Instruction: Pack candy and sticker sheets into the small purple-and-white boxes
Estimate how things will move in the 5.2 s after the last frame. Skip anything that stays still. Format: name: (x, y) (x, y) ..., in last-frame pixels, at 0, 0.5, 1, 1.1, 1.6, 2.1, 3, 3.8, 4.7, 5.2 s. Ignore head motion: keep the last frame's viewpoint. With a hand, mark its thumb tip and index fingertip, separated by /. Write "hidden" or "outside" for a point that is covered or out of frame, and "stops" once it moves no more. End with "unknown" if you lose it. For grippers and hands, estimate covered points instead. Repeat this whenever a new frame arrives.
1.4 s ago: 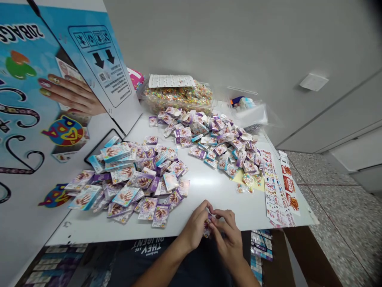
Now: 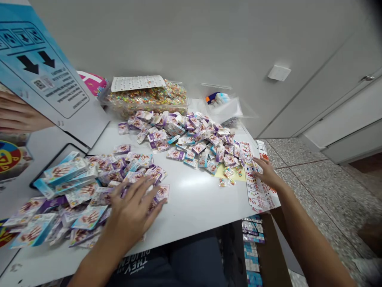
small blue-and-white box: (212, 167) (212, 167) (212, 167) (212, 167) (212, 167) (212, 167) (206, 179) (195, 225) (186, 225) (181, 228)
colorful sticker sheet: (255, 177) (260, 175) (208, 242) (207, 243) (207, 213) (232, 183) (238, 189) (204, 212) hidden hidden
small clear candy packet: (223, 183) (223, 183) (223, 183) (223, 183) (223, 183) (223, 183) (232, 190) (209, 206) hidden hidden
left hand: (162, 198)/(162, 190) (210, 242)/(213, 227) (201, 221)/(207, 228) (203, 219)/(204, 231) (209, 206)/(203, 203) (219, 181)/(214, 167) (209, 186)/(209, 184) (204, 222)/(204, 216) (183, 209)/(191, 208) (181, 208)/(186, 215)
right hand: (252, 171)/(252, 163) (269, 173)/(265, 172) (212, 278)/(207, 250) (209, 270)/(208, 242) (213, 217)/(210, 209) (224, 190)/(222, 181) (236, 187)/(234, 194) (204, 207)/(203, 201) (190, 222)/(184, 219) (189, 223)/(183, 216)

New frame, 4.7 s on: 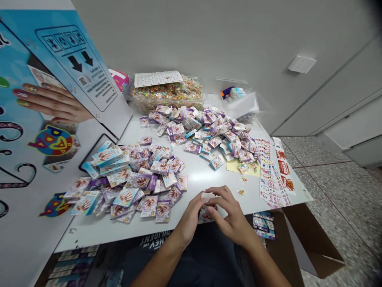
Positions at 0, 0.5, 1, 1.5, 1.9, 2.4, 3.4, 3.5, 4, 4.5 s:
small blue-and-white box: (207, 210) (203, 212) (207, 211) (204, 214) (202, 213) (204, 210) (202, 208) (202, 207) (193, 204) (140, 167)
right hand: (211, 207)/(206, 204) (209, 208)/(205, 202) (205, 204)/(207, 201) (209, 207)/(207, 207) (208, 204)/(206, 206) (208, 203)/(210, 204) (209, 205)/(206, 206) (208, 204)/(206, 207) (199, 199)/(195, 200) (224, 207)/(223, 197)

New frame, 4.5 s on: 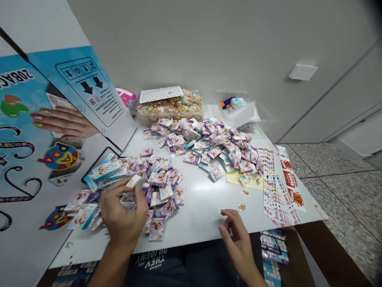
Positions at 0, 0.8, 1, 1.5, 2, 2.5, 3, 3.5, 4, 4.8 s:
small blue-and-white box: (135, 181) (166, 190) stops
small blue-and-white box: (215, 174) (215, 174) (215, 174) (215, 174) (215, 174) (215, 174) (215, 171) (214, 194) (215, 226) (210, 228)
colorful sticker sheet: hidden (276, 183) (276, 183) (278, 184) (221, 224) (222, 210) (257, 207) (248, 209) (237, 220) (220, 224)
small clear candy packet: (242, 206) (242, 206) (242, 206) (242, 206) (242, 206) (242, 206) (242, 206) (240, 207) (232, 225) (221, 226)
left hand: (141, 190)/(134, 190) (173, 200)/(172, 196) (198, 216)/(202, 214) (226, 225)/(224, 211) (223, 202)/(224, 207) (220, 205)/(216, 208) (222, 185)/(222, 176) (216, 200)/(215, 187) (217, 234)/(218, 229) (220, 224)/(219, 233)
right hand: (221, 224)/(220, 212) (282, 178)/(282, 173) (269, 177)/(269, 167) (280, 191)/(276, 187) (227, 245)/(222, 234) (228, 212)/(223, 205) (256, 214)/(248, 202) (243, 206)/(241, 202) (238, 213)/(239, 204) (225, 220)/(225, 219)

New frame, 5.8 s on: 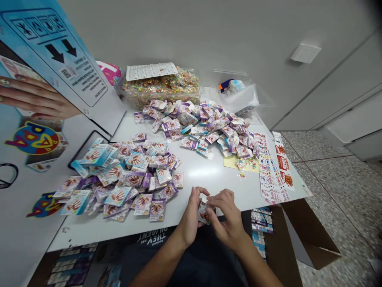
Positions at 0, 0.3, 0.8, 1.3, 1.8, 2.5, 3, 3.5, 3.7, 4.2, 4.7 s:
small blue-and-white box: (204, 213) (206, 207) (209, 207) (211, 210) (192, 193) (186, 184) (186, 189) stops
small blue-and-white box: (204, 152) (204, 152) (204, 152) (204, 152) (204, 152) (204, 152) (204, 152) (204, 152) (204, 152) (205, 151) (212, 171)
colorful sticker sheet: hidden hidden hidden hidden (270, 170) (277, 159) (229, 202) (231, 197) (233, 199) (257, 184) (251, 176)
left hand: (195, 188)/(208, 198) (197, 191)/(208, 196) (208, 196)/(211, 199) (213, 205)/(215, 205) (199, 198)/(204, 198) (202, 199)/(207, 195) (223, 184)/(228, 193) (228, 192)/(228, 200) (229, 194)/(226, 188) (211, 168)/(210, 156) (217, 181)/(217, 171)
right hand: (211, 208)/(207, 203) (211, 198)/(210, 199) (211, 199)/(212, 203) (218, 204)/(216, 205) (269, 163)/(269, 162) (285, 156)/(283, 157) (231, 218)/(224, 203) (232, 198)/(228, 195) (237, 199)/(231, 190) (254, 189)/(246, 179) (244, 175)/(240, 176)

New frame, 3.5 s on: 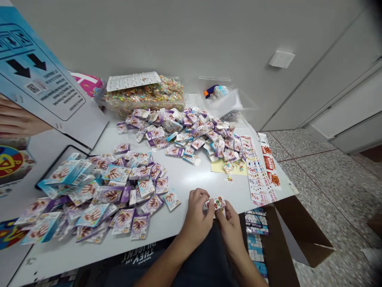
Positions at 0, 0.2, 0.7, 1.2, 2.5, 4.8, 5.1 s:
small blue-and-white box: (190, 159) (190, 159) (190, 158) (199, 178) (188, 200) (191, 218) (187, 214)
colorful sticker sheet: (215, 204) (218, 207) (243, 188) (237, 180) (204, 203) hidden hidden
small clear candy packet: (229, 179) (229, 179) (229, 179) (231, 179) (216, 211) hidden hidden
left hand: (212, 200)/(213, 208) (214, 202)/(211, 195) (198, 175)/(196, 162) (204, 188)/(204, 178) (200, 199)/(194, 196) (192, 215)/(196, 214) (191, 213)/(192, 209)
right hand: (216, 206)/(213, 202) (220, 206)/(216, 197) (241, 193)/(232, 184) (230, 179)/(228, 181) (211, 202)/(207, 195) (192, 225)/(187, 220) (192, 219)/(189, 210)

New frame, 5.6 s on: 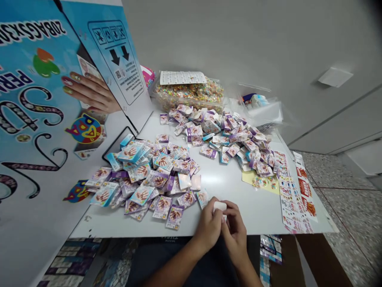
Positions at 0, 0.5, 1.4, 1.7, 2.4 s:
small blue-and-white box: (220, 210) (226, 213) (221, 213) (220, 214) (224, 225)
right hand: (224, 218)/(222, 215) (228, 217)/(225, 215) (231, 215)/(229, 212) (229, 213)/(226, 212) (230, 221)/(228, 219)

